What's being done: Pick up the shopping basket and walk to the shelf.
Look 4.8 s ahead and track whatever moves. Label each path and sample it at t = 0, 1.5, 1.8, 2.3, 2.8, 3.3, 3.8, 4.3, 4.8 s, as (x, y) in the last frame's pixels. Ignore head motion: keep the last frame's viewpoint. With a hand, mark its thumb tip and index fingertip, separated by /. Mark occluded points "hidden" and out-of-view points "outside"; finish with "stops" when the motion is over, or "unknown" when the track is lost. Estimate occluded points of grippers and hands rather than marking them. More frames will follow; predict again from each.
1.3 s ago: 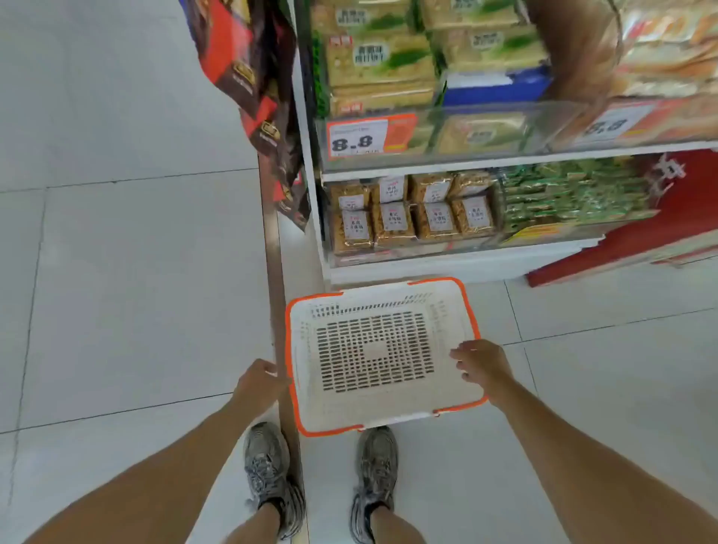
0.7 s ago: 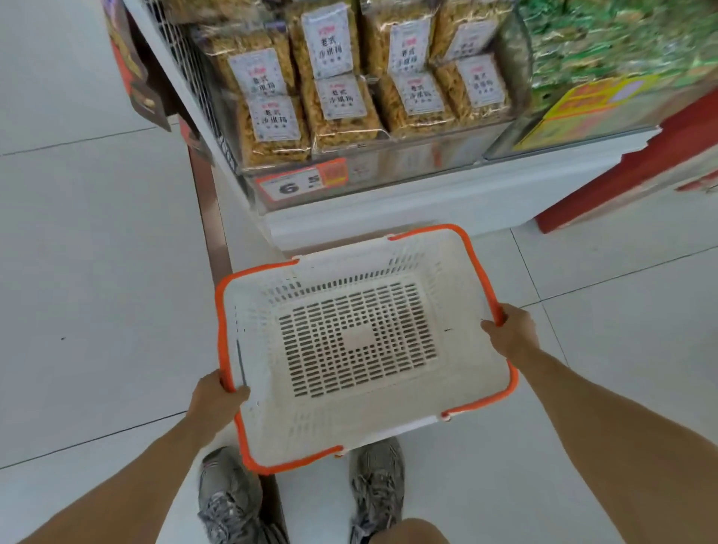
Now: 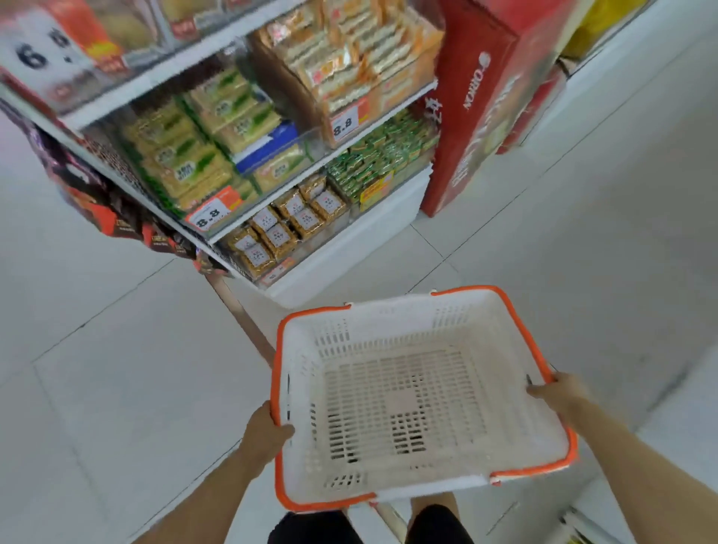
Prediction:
white shopping basket with orange handles: (413, 398) outside outside outside outside outside outside outside outside
left hand: (287, 435)/(289, 413) outside outside outside outside outside outside outside outside
right hand: (530, 399)/(536, 395) outside outside outside outside outside outside outside outside

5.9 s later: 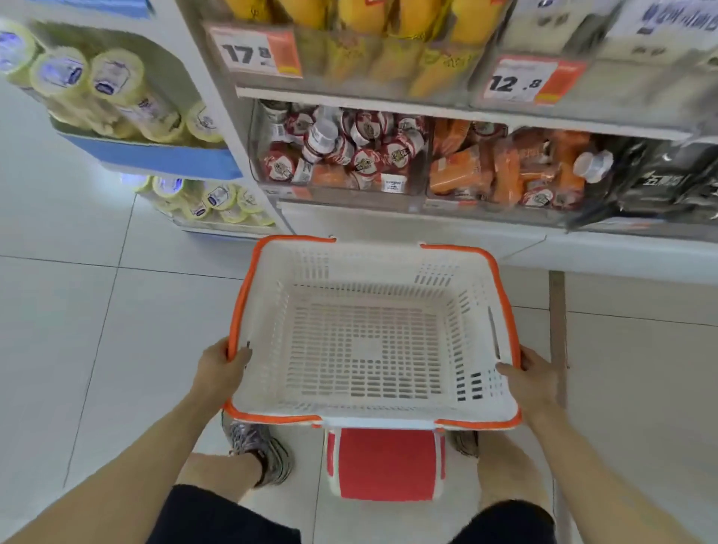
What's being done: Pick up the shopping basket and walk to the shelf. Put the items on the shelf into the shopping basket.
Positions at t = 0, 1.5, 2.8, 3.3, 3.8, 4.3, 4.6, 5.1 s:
white shopping basket with orange handles: (371, 335) (350, 312) (490, 335) (607, 362) (528, 330) (494, 322) (492, 335) (508, 325)
handful of orange snack packets: hidden hidden hidden hidden hidden hidden (481, 161) (498, 170)
left hand: (245, 350)/(244, 360) (267, 306)/(266, 301) (368, 300)/(362, 306) (486, 323)/(479, 321) (448, 319)/(429, 300) (416, 319)/(412, 293) (420, 313)/(405, 284) (487, 206)/(490, 177)
right hand: (502, 373)/(501, 355) (439, 327)/(442, 314) (630, 371)/(648, 354) outside (608, 363)/(617, 352) (569, 342)/(577, 333) (548, 298)/(560, 276) (500, 212)/(536, 171)

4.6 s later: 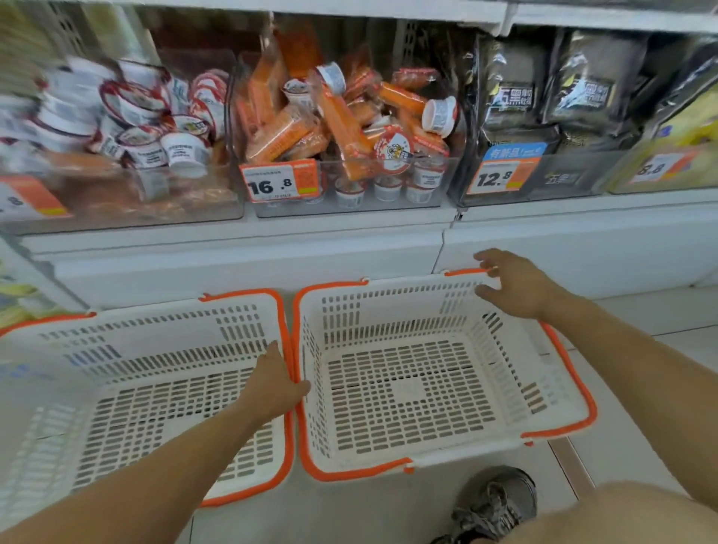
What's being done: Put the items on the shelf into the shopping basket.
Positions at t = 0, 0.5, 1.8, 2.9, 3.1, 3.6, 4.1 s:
white shopping basket with orange handles: (426, 374) (401, 257) stops
handful of orange snack packets: (314, 129) (332, 124) (355, 74) (372, 392) stops
handful of orange snack packets: hidden hidden hidden (377, 148) (377, 148) (390, 136) (385, 136)
left hand: (309, 382)/(280, 345) (321, 143)/(308, 102) (316, 46)/(314, 42) (367, 340)/(364, 326) (372, 206)/(371, 202) (385, 151)/(367, 109) (376, 148)/(367, 103)
right hand: (477, 291)/(478, 260) (337, 138)/(365, 85) (390, 95)/(385, 92) (410, 335)/(409, 333) (412, 191)/(406, 190) (414, 151)/(418, 89) (412, 162)/(408, 109)

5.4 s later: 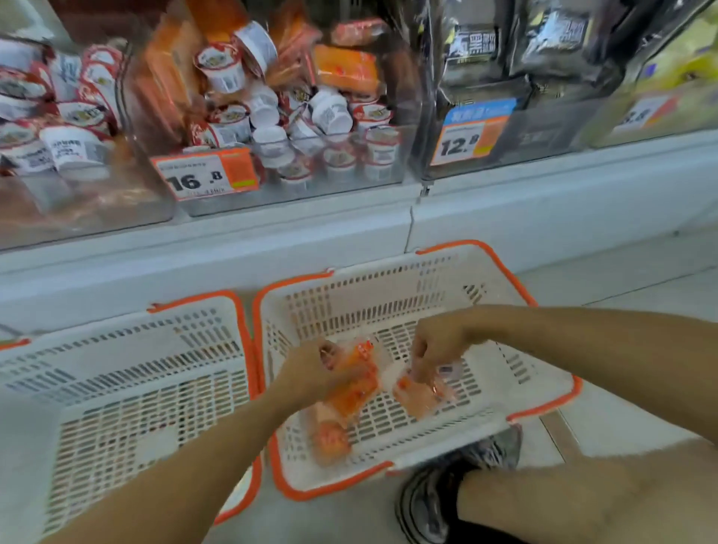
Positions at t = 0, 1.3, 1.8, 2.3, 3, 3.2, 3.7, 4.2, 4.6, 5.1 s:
handful of small white cups with red lids: (303, 126) (295, 127) (293, 132) (282, 135) (276, 135) (269, 137) (260, 133) (262, 126) (263, 112) (312, 163)
left hand: (373, 370)/(337, 367) (275, 144)/(262, 142) (288, 146)/(283, 144) (272, 145)/(268, 138) (263, 140)/(257, 137) (258, 146)/(254, 136) (245, 145)/(243, 126) (271, 144)/(251, 101) (266, 137)/(247, 89) (314, 174)/(291, 125)
right hand: (411, 377)/(426, 380) (311, 147)/(317, 95) (312, 146)/(310, 110) (297, 155)/(285, 112) (280, 129)/(286, 115) (272, 138)/(276, 121) (276, 144)/(278, 133) (272, 131)/(257, 120) (273, 131)/(257, 103) (332, 179)/(312, 143)

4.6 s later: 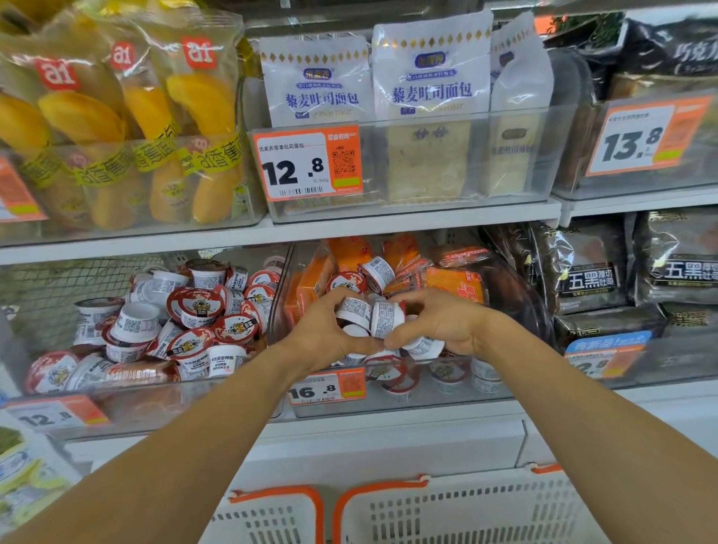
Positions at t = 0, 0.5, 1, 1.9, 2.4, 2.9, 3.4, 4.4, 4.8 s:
handful of small white cups with red lids: (379, 328) (432, 407) outside hidden hidden hidden hidden hidden hidden
handful of orange snack packets: hidden hidden hidden (383, 276) (367, 279) (370, 281) (381, 286) outside outside
left hand: (379, 352)/(368, 308) (438, 430)/(414, 371) outside (348, 316)/(313, 272) (378, 310)/(351, 261) (367, 327)/(354, 280) (347, 325)/(348, 284) (409, 476)/(402, 392) outside
right hand: (388, 350)/(374, 319) (455, 433)/(432, 385) outside (417, 316)/(418, 280) (375, 308)/(391, 261) (390, 291)/(384, 291) (422, 300)/(405, 261) (578, 469)/(531, 421) outside

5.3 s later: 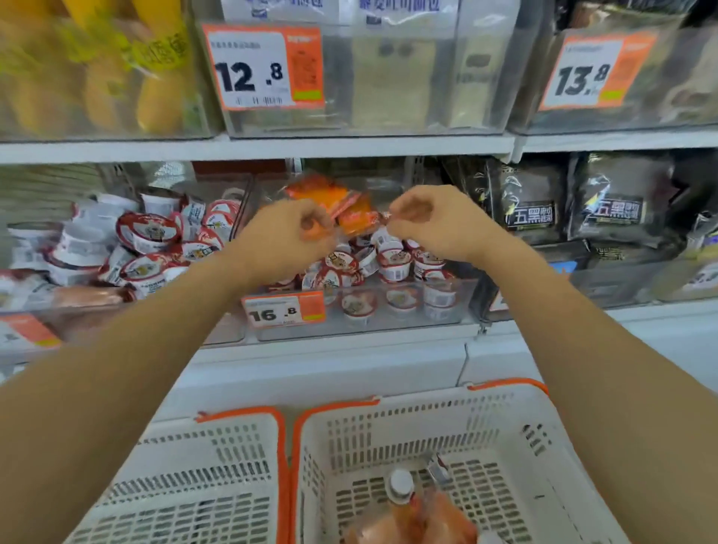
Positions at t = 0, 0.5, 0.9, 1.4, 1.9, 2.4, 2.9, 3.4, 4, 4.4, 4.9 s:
handful of small white cups with red lids: (370, 260) (356, 249) (362, 252) (373, 249) (361, 252) (369, 232) (395, 252) outside outside hidden hidden
orange snack packet: (317, 193) (317, 193) (317, 193) (317, 193) (317, 193) (317, 193) (317, 193) (317, 193) (317, 193) (339, 265) (331, 256)
left hand: (340, 237)/(332, 226) (335, 278)/(340, 223) (347, 263)/(344, 234) (357, 278)/(358, 262) (335, 252)/(340, 248) (336, 229)/(341, 234) (360, 248)/(366, 252) (390, 528)/outside (352, 314)/(350, 300) (359, 274)/(332, 219) (346, 270)/(324, 222)
right hand: (386, 228)/(388, 216) (365, 271)/(374, 204) (380, 275)/(388, 225) (391, 277)/(379, 230) (386, 266)/(383, 238) (384, 237)/(389, 207) (398, 252)/(395, 218) outside (405, 338)/(413, 346) (370, 252)/(375, 195) (337, 250)/(352, 205)

